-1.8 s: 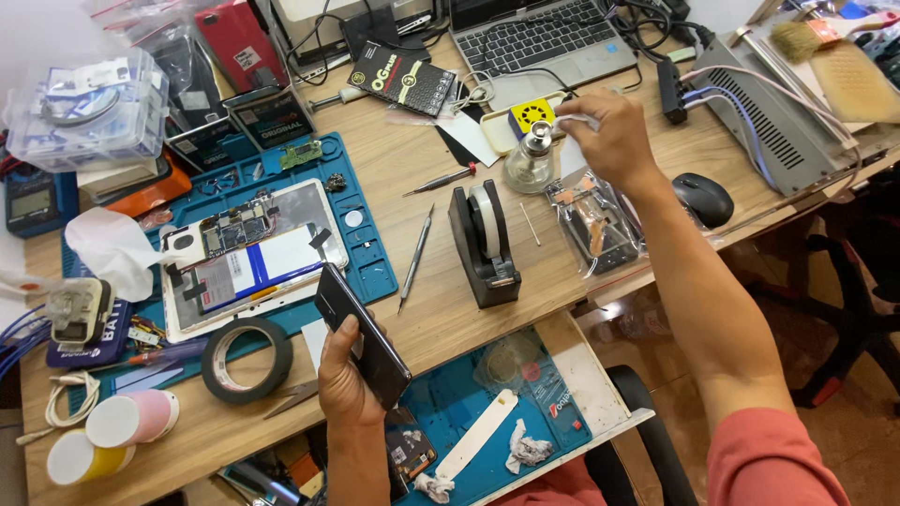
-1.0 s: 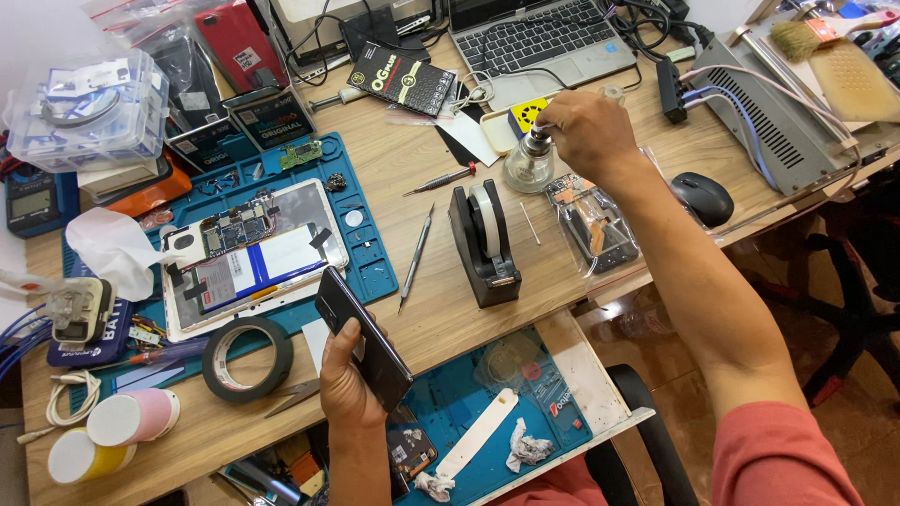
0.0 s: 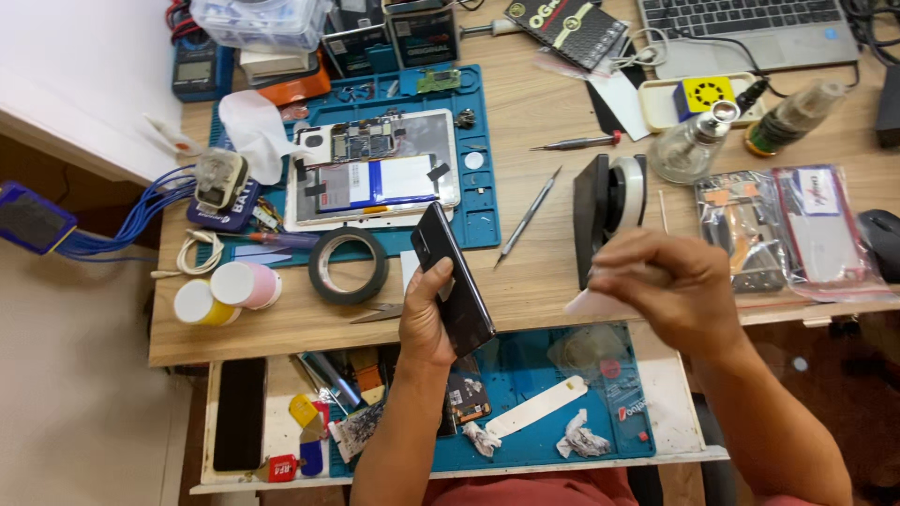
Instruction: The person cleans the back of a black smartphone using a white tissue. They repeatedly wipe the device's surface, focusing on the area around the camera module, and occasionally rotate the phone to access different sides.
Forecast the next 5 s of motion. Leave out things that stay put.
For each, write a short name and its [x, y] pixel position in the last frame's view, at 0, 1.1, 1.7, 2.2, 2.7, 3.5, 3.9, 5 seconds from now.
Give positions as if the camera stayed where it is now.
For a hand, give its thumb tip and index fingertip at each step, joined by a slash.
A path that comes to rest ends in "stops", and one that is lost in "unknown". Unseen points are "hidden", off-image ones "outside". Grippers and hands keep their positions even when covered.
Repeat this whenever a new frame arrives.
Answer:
black smartphone: [453, 280] [439, 284] [473, 290] [479, 290] [480, 285] [484, 285] [481, 286] [498, 292]
white tissue: [593, 301] hidden [544, 342] hidden hidden hidden hidden hidden
left hand: [448, 263]/[449, 249] [474, 303]/[456, 272] [494, 305]/[481, 288] [492, 312]/[487, 280] [496, 298]/[487, 279] [501, 302]/[493, 283] [495, 302]/[489, 286] [510, 311]/[509, 275]
right hand: [594, 284]/[599, 266] [482, 339]/[490, 331] [535, 307]/[518, 302] [520, 298]/[505, 305] [526, 330]/[509, 333] [522, 336]/[517, 334] [521, 341]/[515, 341] [540, 305]/[524, 299]

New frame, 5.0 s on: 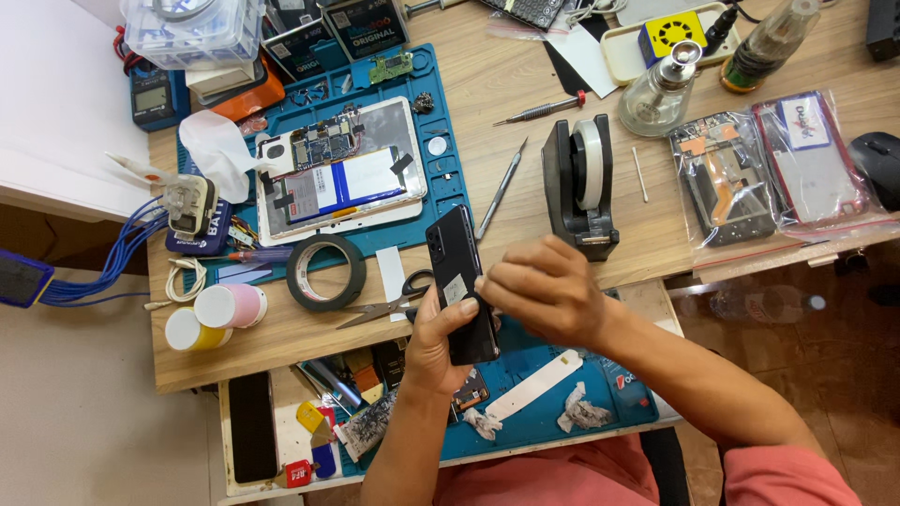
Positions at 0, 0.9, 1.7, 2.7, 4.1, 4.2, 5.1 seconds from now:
black smartphone: [461, 285] [444, 283] [474, 300] [475, 303] [466, 305] stops
white tissue: hidden hidden hidden [508, 294] [523, 333] [520, 325] [492, 329]
left hand: [475, 304]/[473, 266] [462, 294]/[457, 263] [486, 289]/[474, 273] [483, 293]/[484, 261] [478, 294]/[470, 280] [479, 295]/[473, 278] [472, 305]/[471, 277]
right hand: [494, 297]/[480, 293] [509, 360]/[499, 355] [520, 326]/[505, 334] [509, 321]/[490, 323] [511, 296]/[496, 286] [505, 290]/[489, 292] [494, 325]/[483, 330]

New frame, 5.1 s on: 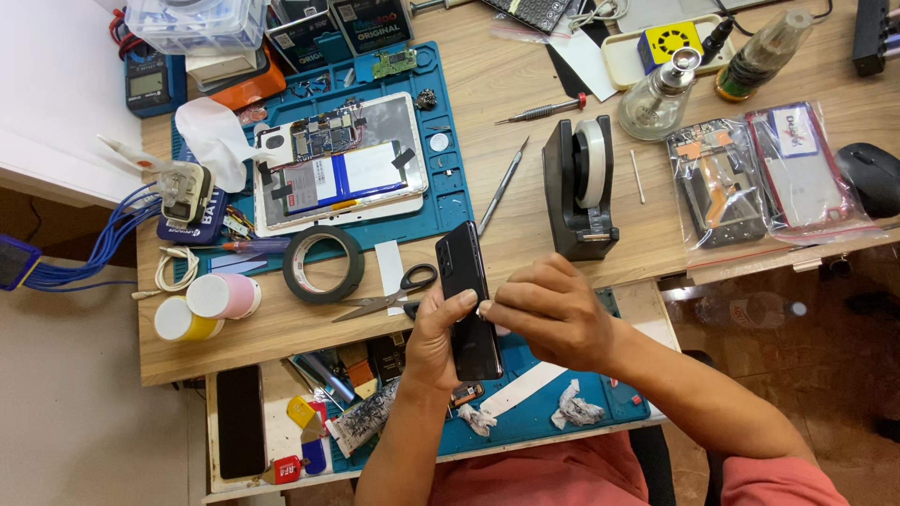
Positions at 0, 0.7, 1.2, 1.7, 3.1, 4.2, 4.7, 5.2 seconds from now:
black smartphone: [468, 301] [462, 283] [450, 281] [459, 290] [496, 326] [531, 347] [521, 346] [517, 353]
white tissue: [496, 318] [544, 349] [515, 279] [530, 258] stops
left hand: [476, 294]/[475, 267] [472, 271]/[464, 262] [458, 268]/[449, 264] [477, 284]/[460, 270] [488, 308]/[491, 299] [501, 306]/[517, 305] [506, 329]/[501, 303] [489, 319]/[500, 306]
right hand: [500, 313]/[488, 318] [540, 298]/[524, 302] [517, 280]/[510, 274] [483, 307]/[496, 298] [507, 312]/[517, 325] [523, 306]/[520, 308] [549, 302]/[542, 302] [546, 310]/[540, 307]

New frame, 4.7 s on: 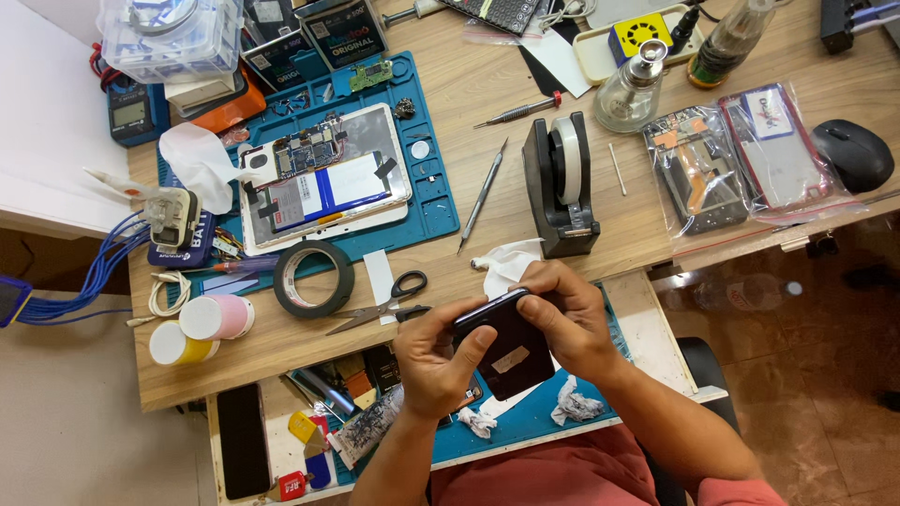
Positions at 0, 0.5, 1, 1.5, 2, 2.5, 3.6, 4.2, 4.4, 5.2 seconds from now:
black smartphone: [505, 346] [501, 353] [493, 337] [492, 313] [485, 287] [458, 298] [461, 310] [451, 315] stops
left hand: [488, 330]/[483, 304] [470, 321]/[482, 308] [429, 291]/[445, 278] [440, 303]/[467, 272] [422, 292]/[449, 264] [458, 285]/[447, 273] [466, 287]/[465, 263] [459, 294]/[459, 271] stops
right hand: [529, 301]/[524, 300] [527, 309]/[522, 306] [500, 330]/[498, 329] [505, 294]/[506, 308] [498, 256]/[503, 273] [478, 295]/[470, 279] [508, 302]/[501, 289] [496, 297]/[487, 299] [493, 303]/[486, 297] [501, 293]/[459, 284]

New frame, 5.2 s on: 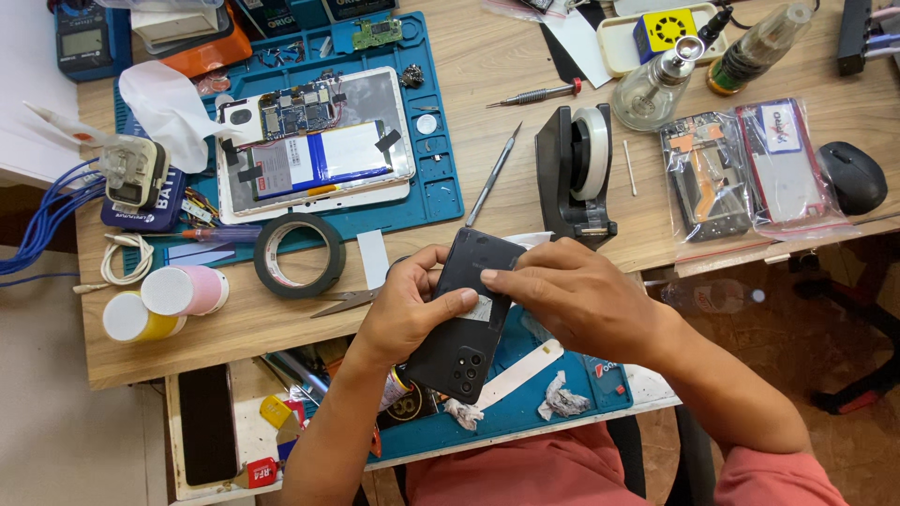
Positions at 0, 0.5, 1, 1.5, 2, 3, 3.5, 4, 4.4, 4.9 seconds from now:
black smartphone: [465, 315] [463, 313] [437, 309] [448, 298] [454, 304] [455, 305] [431, 305] stops
left hand: [477, 294]/[475, 266] [471, 289]/[470, 264] [442, 278]/[448, 258] [450, 277]/[439, 253] [456, 284]/[445, 257] [457, 282]/[445, 258] [429, 272]/[433, 254] [417, 272]/[415, 257] [415, 277]/[418, 260] [420, 284]/[409, 261]
right hand: [523, 292]/[484, 282] [517, 295]/[490, 300] [528, 297]/[528, 289] [476, 346]/[471, 292] [477, 343]/[475, 306] [493, 298]/[488, 310] [538, 311]/[521, 319] [515, 313]/[502, 305] [507, 322]/[499, 316] [474, 378]/[506, 381]

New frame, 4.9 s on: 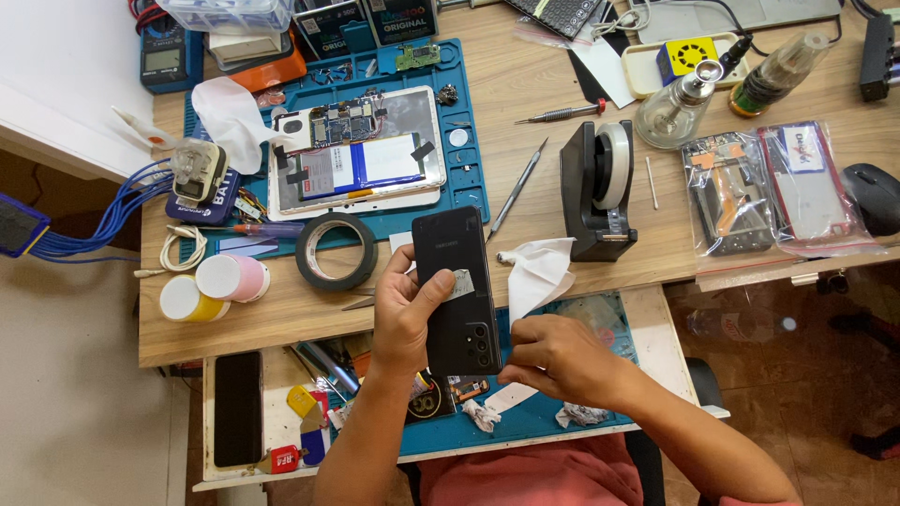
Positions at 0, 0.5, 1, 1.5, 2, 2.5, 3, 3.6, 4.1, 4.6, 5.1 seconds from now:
black smartphone: [456, 291] [456, 291] [466, 291] [470, 291] [467, 287] [458, 293] [492, 309] [523, 304] [496, 292] stops
left hand: [450, 270]/[441, 251] [458, 274]/[443, 254] [468, 273]/[452, 252] [473, 274]/[457, 254] [469, 276]/[450, 259] [455, 275]/[440, 256] [496, 301]/[493, 264] [509, 325]/[491, 258] [493, 293]/[468, 269] [494, 287]/[476, 273] [504, 289]/[476, 251]
right hand: [495, 367]/[526, 373] [539, 312]/[517, 309] [514, 294]/[489, 296] [518, 304]/[508, 289] [511, 279]/[515, 282] [520, 340]/[518, 349] [542, 350]/[545, 358] [553, 306]/[556, 280] [532, 302]/[544, 284] [535, 293]/[540, 284] [528, 293]/[533, 284]

